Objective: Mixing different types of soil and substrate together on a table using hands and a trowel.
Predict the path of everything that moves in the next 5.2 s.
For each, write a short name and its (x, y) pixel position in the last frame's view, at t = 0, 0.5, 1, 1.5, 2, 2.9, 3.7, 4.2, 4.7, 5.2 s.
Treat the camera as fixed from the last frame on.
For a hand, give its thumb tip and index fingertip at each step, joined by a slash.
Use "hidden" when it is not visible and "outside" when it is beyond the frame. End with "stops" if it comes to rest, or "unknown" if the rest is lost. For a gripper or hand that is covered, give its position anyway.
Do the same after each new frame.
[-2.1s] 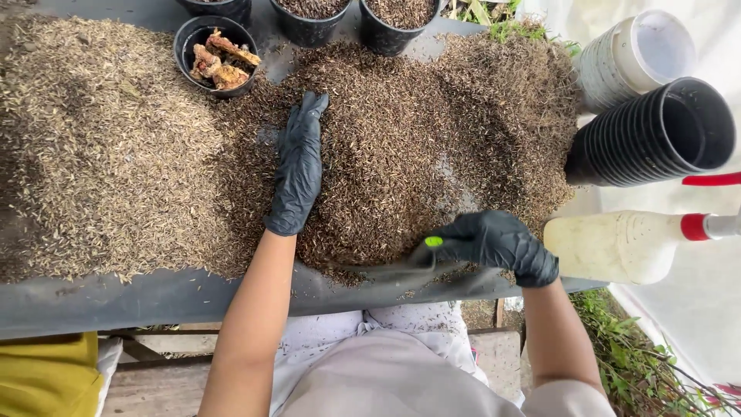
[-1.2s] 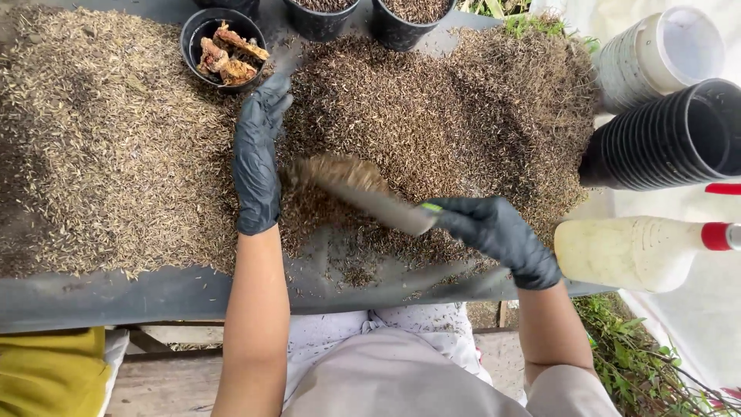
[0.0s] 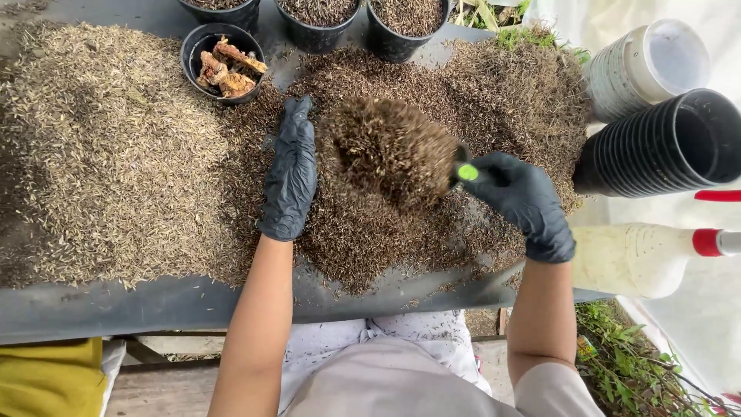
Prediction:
black trowel with green accents: (452, 168) (489, 125) (454, 95) (406, 79) (467, 180) (409, 185) (415, 212) (445, 184) (493, 170) (494, 177)
dark brown soil and husk mix: (376, 168) (377, 171) (373, 173) (370, 175) (368, 186) (370, 185) (371, 189) (380, 179) (377, 183) (368, 169)
left hand: (310, 132)/(298, 102) (312, 135)/(292, 110) (319, 135)/(297, 101) (322, 135)/(290, 101) (310, 133)/(302, 102) (306, 138)/(290, 116) (349, 149)/(340, 117) (320, 141)/(312, 100) (330, 121)/(323, 91) (362, 106)/(350, 76)
right hand: (457, 192)/(463, 168) (492, 163)/(503, 142) (457, 137)/(458, 128) (424, 110)/(424, 91) (476, 212)/(482, 200) (408, 220)/(420, 222) (407, 236)/(412, 217) (432, 203)/(440, 196) (495, 176)/(506, 173) (378, 113)/(405, 71)

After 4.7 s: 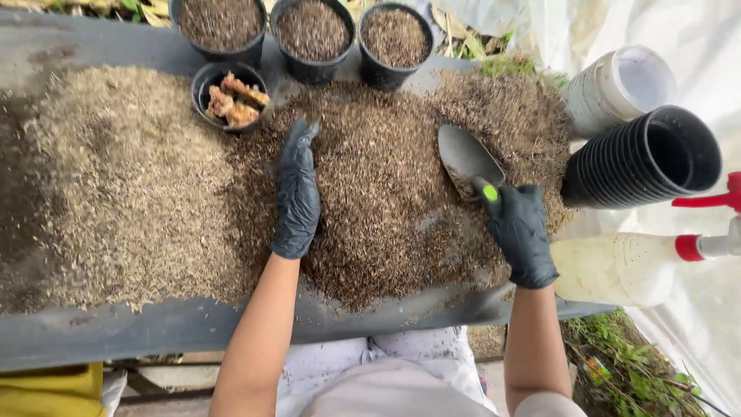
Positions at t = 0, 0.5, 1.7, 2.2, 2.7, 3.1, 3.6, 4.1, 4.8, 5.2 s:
dark brown soil and husk mix: (373, 197) (364, 186) (360, 190) (358, 192) (367, 192) (356, 189) (359, 186) (365, 188) (362, 190) (363, 194)
left hand: (327, 141)/(321, 115) (357, 127)/(346, 101) (336, 140)/(324, 110) (297, 123)/(313, 94) (313, 125)/(327, 104) (297, 125)/(316, 107) (288, 123)/(312, 105) (288, 123)/(315, 105) (303, 127)/(314, 109) (349, 152)/(321, 110)
right hand: (484, 188)/(495, 185) (372, 133)/(395, 95) (390, 160)/(389, 127) (329, 213)/(321, 163) (399, 151)/(404, 126) (356, 244)/(359, 179) (341, 270)/(324, 238) (353, 118)/(355, 108) (325, 98)/(316, 97) (390, 115)/(367, 117)

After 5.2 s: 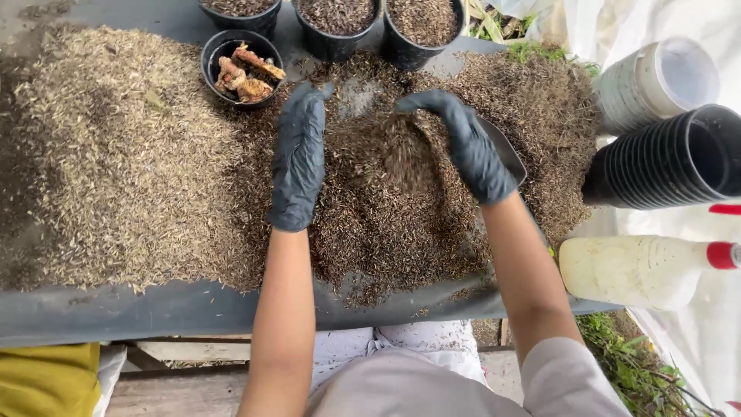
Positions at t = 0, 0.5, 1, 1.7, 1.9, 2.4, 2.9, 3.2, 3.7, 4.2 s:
left hand: (366, 136)/(338, 88) (399, 191)/(379, 124) (352, 157)/(341, 115) (350, 258)/(348, 174) (346, 251)/(348, 173) (363, 223)/(358, 166) (370, 167)/(353, 115) (380, 163)/(347, 103) (371, 174)/(357, 126) (362, 165)/(353, 123)
right hand: (419, 99)/(391, 99) (371, 202)/(394, 120) (408, 165)/(422, 118) (384, 273)/(413, 179) (375, 262)/(405, 177) (394, 189)/(398, 153) (407, 151)/(404, 111) (377, 189)/(416, 110) (383, 190)/(406, 139) (387, 184)/(403, 144)

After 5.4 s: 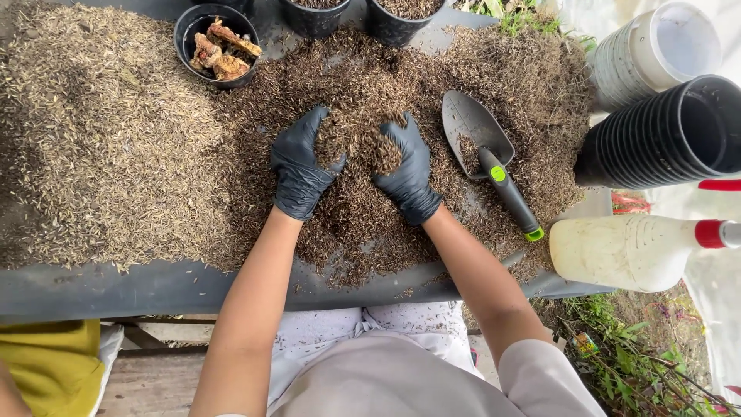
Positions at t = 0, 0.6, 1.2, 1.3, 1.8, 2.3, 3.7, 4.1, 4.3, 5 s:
left hand: (347, 146)/(329, 105) (331, 84)/(340, 25) (321, 111)/(329, 88) (349, 111)/(334, 81) (353, 116)/(341, 101) (353, 116)/(341, 111) (356, 229)/(330, 154) (336, 198)/(335, 148) (353, 199)/(337, 145) (354, 103)/(323, 38)
right hand: (370, 158)/(383, 121) (384, 87)/(361, 43) (367, 124)/(387, 116) (361, 119)/(372, 75) (359, 108)/(364, 90) (363, 110)/(371, 97) (368, 218)/(397, 143) (386, 150)/(395, 146) (368, 177)/(381, 137) (383, 60)/(364, 50)

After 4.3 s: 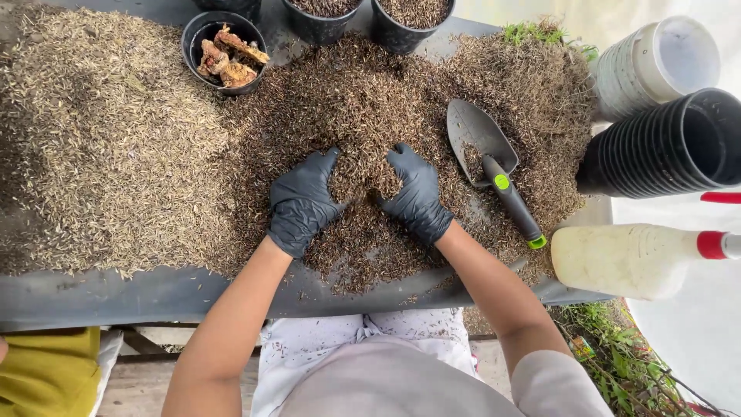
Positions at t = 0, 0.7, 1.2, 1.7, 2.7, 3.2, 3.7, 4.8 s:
left hand: (355, 209)/(340, 154) (361, 117)/(331, 55) (359, 112)/(344, 92) (352, 109)/(336, 97) (351, 120)/(329, 87) (360, 115)/(339, 107) (348, 120)/(332, 86) (349, 121)/(342, 117)
right hand: (370, 187)/(383, 148) (391, 77)/(371, 65) (355, 109)/(361, 92) (366, 113)/(371, 115) (361, 110)/(354, 100) (361, 106)/(366, 116) (341, 144)/(349, 103) (355, 131)/(363, 144)

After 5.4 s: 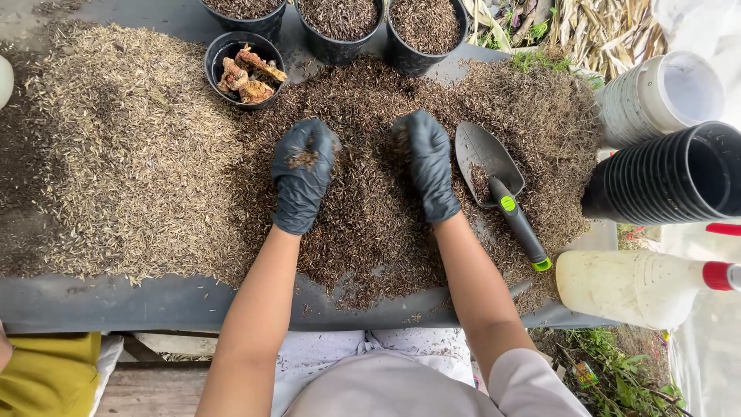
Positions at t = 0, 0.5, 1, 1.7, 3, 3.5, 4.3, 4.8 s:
left hand: (336, 128)/(337, 133) (296, 123)/(320, 105) (371, 137)/(350, 92) (369, 139)/(356, 124) (360, 128)/(349, 118) (359, 132)/(348, 126) (298, 126)/(322, 103) (324, 116)/(320, 99)
right hand: (407, 118)/(394, 127) (433, 115)/(414, 99) (379, 125)/(387, 87) (370, 135)/(375, 123) (375, 130)/(377, 125) (392, 124)/(389, 122) (322, 200)/(318, 150) (364, 133)/(367, 100)

